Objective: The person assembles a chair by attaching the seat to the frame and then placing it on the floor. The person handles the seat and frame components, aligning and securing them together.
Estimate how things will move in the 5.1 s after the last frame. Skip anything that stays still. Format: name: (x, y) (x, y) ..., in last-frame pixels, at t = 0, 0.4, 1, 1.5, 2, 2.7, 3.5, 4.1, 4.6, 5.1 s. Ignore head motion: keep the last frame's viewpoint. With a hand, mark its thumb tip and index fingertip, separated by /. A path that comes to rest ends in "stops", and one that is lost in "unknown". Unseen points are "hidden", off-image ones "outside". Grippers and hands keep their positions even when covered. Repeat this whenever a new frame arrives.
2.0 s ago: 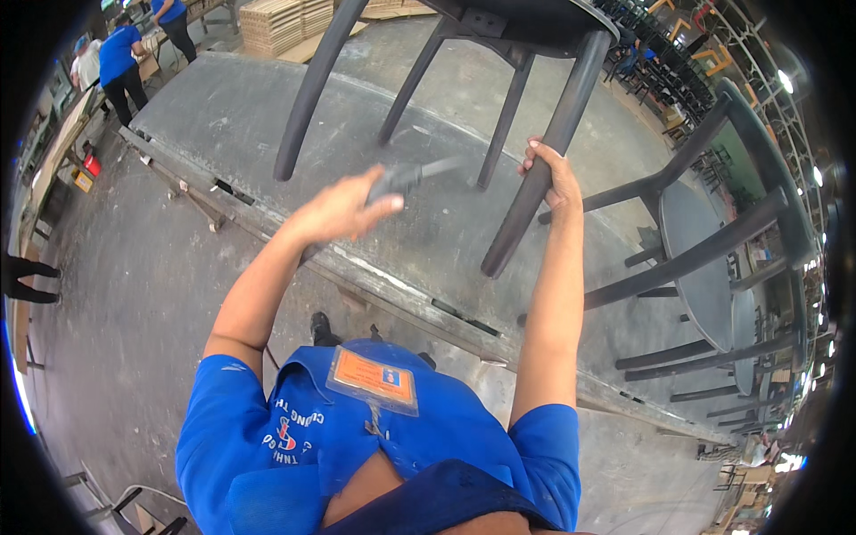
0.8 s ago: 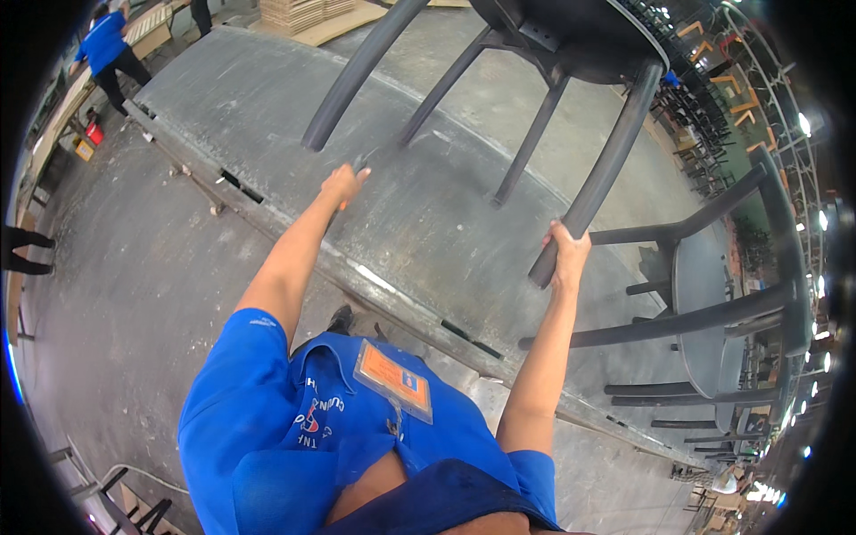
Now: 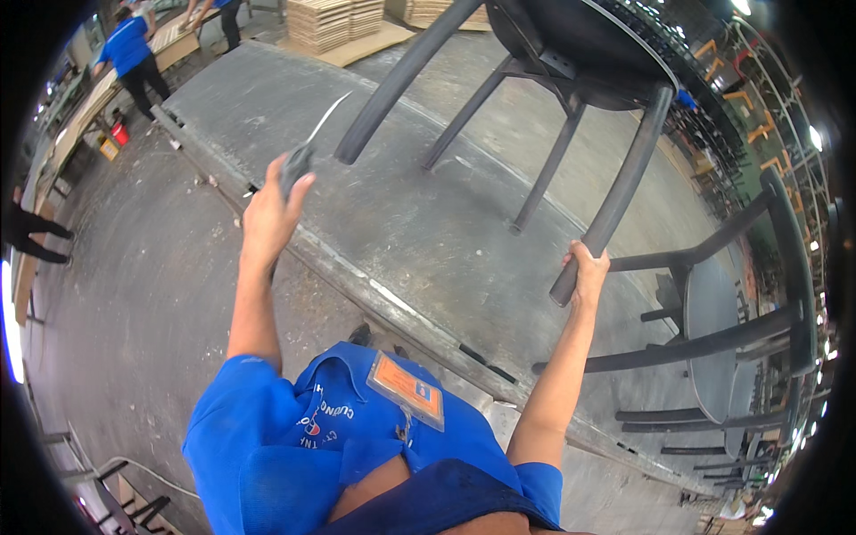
dark wooden chair: (582, 60) (574, 70) (560, 58) (515, 49) (469, 65) (475, 91) (525, 65) (516, 60) (529, 55) (550, 67)
air blow gun with orange trigger: (297, 166) (264, 269) (301, 181) (310, 214) (317, 211) (323, 197) (333, 178) (388, 167) (290, 234) (279, 201)
left hand: (310, 178)/(288, 161) (279, 273)/(268, 261) (322, 195)/(321, 183) (305, 256)/(309, 195) (332, 279)/(323, 251) (306, 237)/(297, 216) (341, 193)/(354, 196) (415, 195)/(399, 175) (304, 241)/(291, 247) (289, 204)/(280, 208)
right hand: (575, 241)/(581, 242) (566, 246)/(571, 246) (462, 283)/(477, 283) (332, 267)/(353, 265) (345, 306)/(348, 279) (541, 249)/(544, 253) (548, 202)/(555, 204) (536, 205)/(547, 204) (556, 194)/(563, 193) (564, 206)/(574, 208)

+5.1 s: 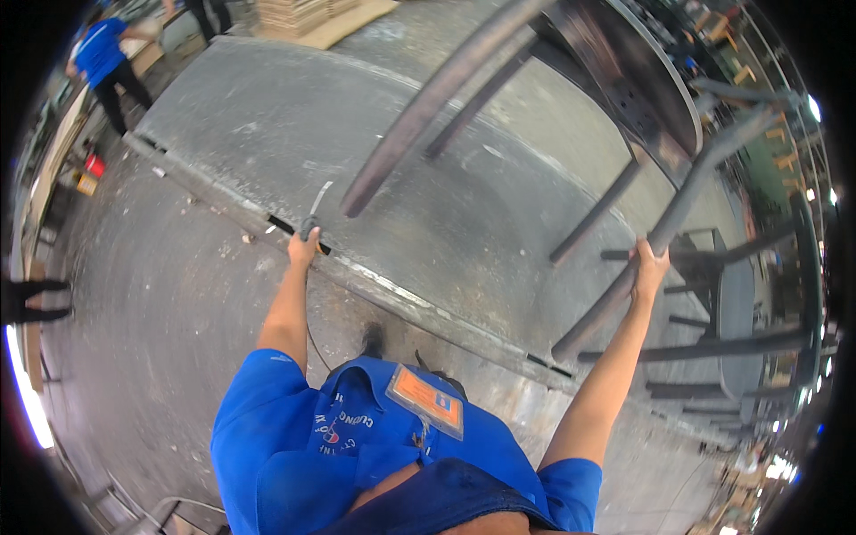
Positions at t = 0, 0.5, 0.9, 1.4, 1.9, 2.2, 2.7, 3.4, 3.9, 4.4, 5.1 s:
dark wooden chair: (629, 83) (619, 91) (623, 86) (608, 87) (589, 90) (570, 104) (604, 91) (627, 86) (611, 75) (581, 91) (525, 91)
left hand: (319, 228)/(306, 230) (291, 197)/(282, 181) (317, 218)/(309, 193) (504, 325)/(522, 317) (550, 342)/(542, 310) (547, 322)/(547, 304) (590, 330)/(580, 293) (612, 315)/(604, 282) (596, 318)/(592, 284) (558, 329)/(553, 299) (454, 343)/(434, 325)
right hand: (641, 237)/(647, 237) (638, 232)/(643, 235) (631, 227)/(636, 225) (607, 232)/(620, 225) (588, 248)/(602, 241) (597, 273)/(596, 265) (686, 188)/(703, 192) (692, 175)/(709, 182) (665, 206)/(694, 194) (608, 258)/(648, 243) (580, 239)/(539, 234)

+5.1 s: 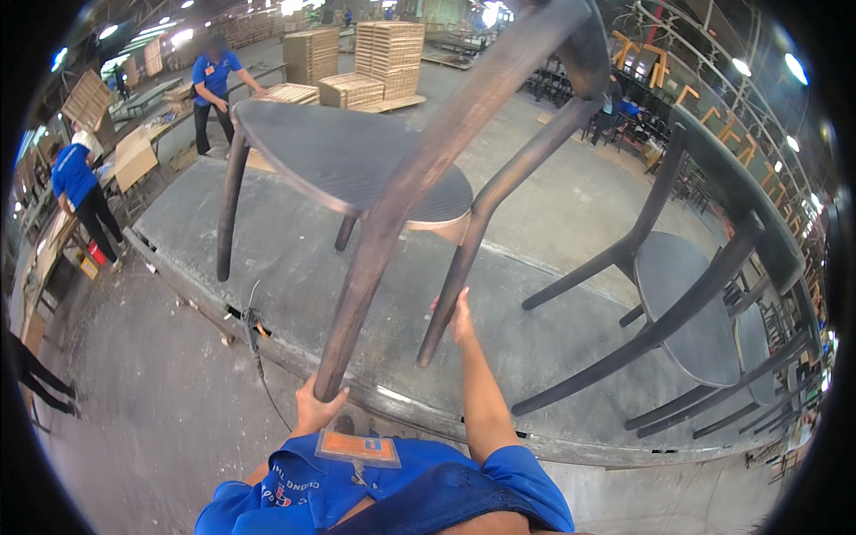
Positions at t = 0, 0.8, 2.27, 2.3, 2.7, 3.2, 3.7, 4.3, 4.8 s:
dark wooden chair: (374, 174) (431, 155) (429, 151) (430, 151) (437, 141) (437, 142) (421, 138) (404, 134) (398, 135)
left hand: (345, 391)/(329, 376) (315, 305)/(287, 279) (316, 301)/(282, 273) (316, 303)/(282, 274) (311, 299)/(278, 273) (314, 282)/(277, 259) (317, 270)/(282, 246) (308, 325)/(278, 280) (306, 333)/(286, 284)
right hand: (470, 290)/(436, 297) (487, 324)/(513, 307) (492, 293)/(507, 287) (492, 292)/(507, 287) (488, 288)/(504, 279) (489, 342)/(491, 326) (510, 367)/(528, 347) (531, 193)/(553, 195) (547, 190)/(530, 211)

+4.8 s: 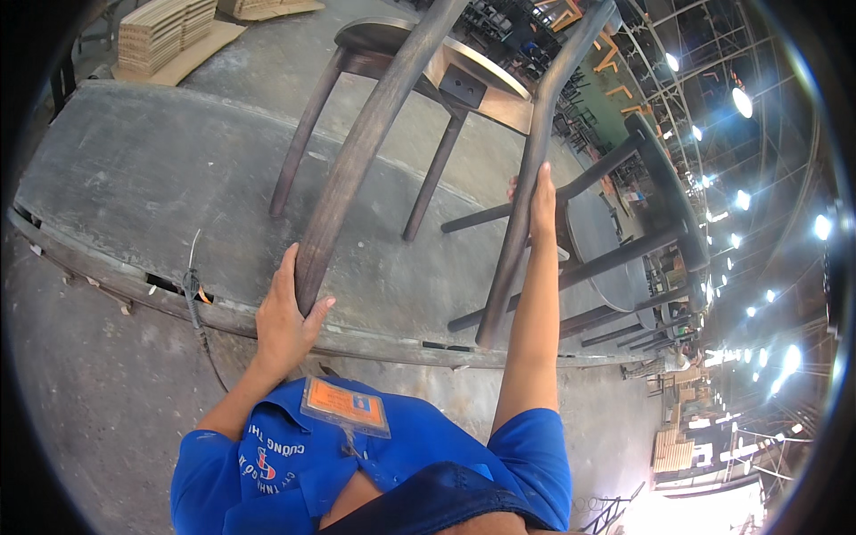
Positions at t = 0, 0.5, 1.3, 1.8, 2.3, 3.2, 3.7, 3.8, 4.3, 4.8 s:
dark wooden chair: (441, 83) (442, 89) (445, 88) (459, 91) (448, 88) (482, 133) (449, 126) (457, 132) (459, 158) (438, 107)
left hand: (327, 302)/(291, 247) (325, 305)/(286, 250) (260, 273)/(223, 251) (252, 273)/(225, 260) (194, 280)/(191, 263) (397, 333)/(363, 304) (427, 324)/(392, 281) (434, 322)/(401, 274) (445, 307)/(415, 249) (396, 346)/(369, 299)
right hand: (547, 165)/(521, 173) (490, 295)/(503, 284) (429, 331)/(437, 316) (412, 320)/(432, 291) (405, 326)/(414, 305) (413, 355)/(400, 346) (422, 219)/(430, 212) (420, 205)/(433, 197) (404, 225)/(420, 218) (423, 205)/(414, 207)

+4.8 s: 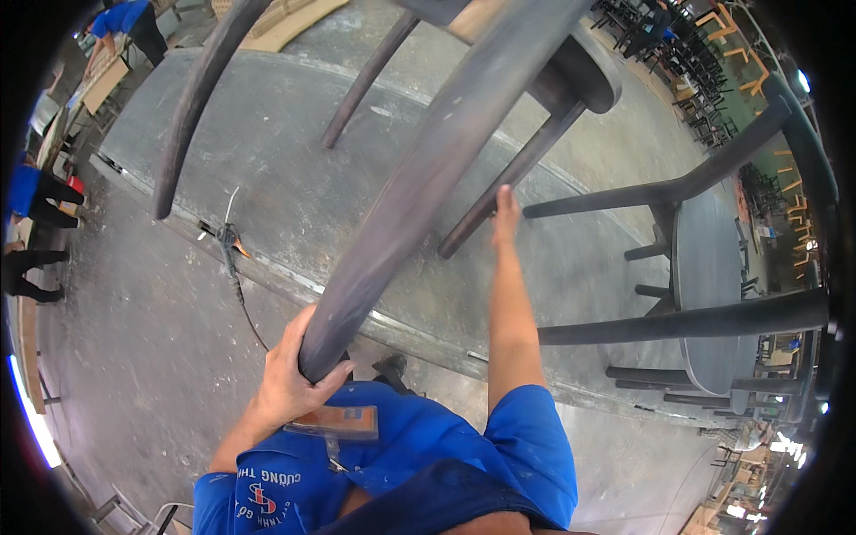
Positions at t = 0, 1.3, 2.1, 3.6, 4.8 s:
dark wooden chair: (502, 53) (484, 27) (478, 8) (487, 14) (524, 21)
left hand: (348, 366)/(317, 301) (264, 224)/(252, 210) (265, 212)/(244, 202) (248, 224)/(214, 218) (392, 372)/(394, 365)
right hand: (505, 186)/(499, 187) (650, 207)/(662, 206) (678, 102)/(673, 120) (659, 84)/(675, 94) (650, 27)/(655, 44)

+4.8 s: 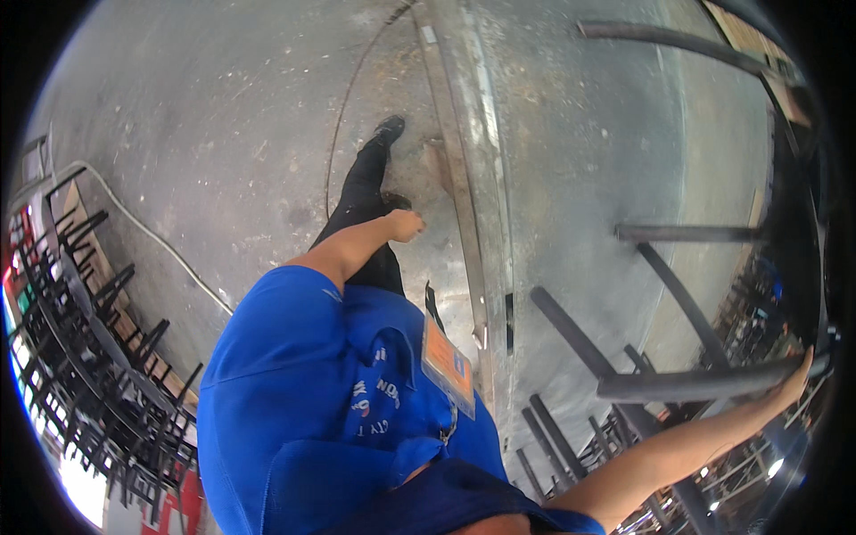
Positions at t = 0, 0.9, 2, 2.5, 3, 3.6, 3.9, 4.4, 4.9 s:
dark wooden chair: (792, 227) (783, 292) (794, 271) (814, 230) hidden (825, 227) (816, 222) (820, 229) (829, 239)
small white chalk piece: hidden hidden hidden hidden hidden (754, 375) (738, 416) (774, 419) (803, 403)
left hand: (412, 232)/(419, 228) (448, 294)/(449, 291) (451, 312)/(452, 308) (452, 310)/(454, 306) (413, 269)/(422, 268) (749, 367)/(761, 377) (739, 402)/(753, 413) (767, 412)/(776, 415) (797, 398)/(806, 403)

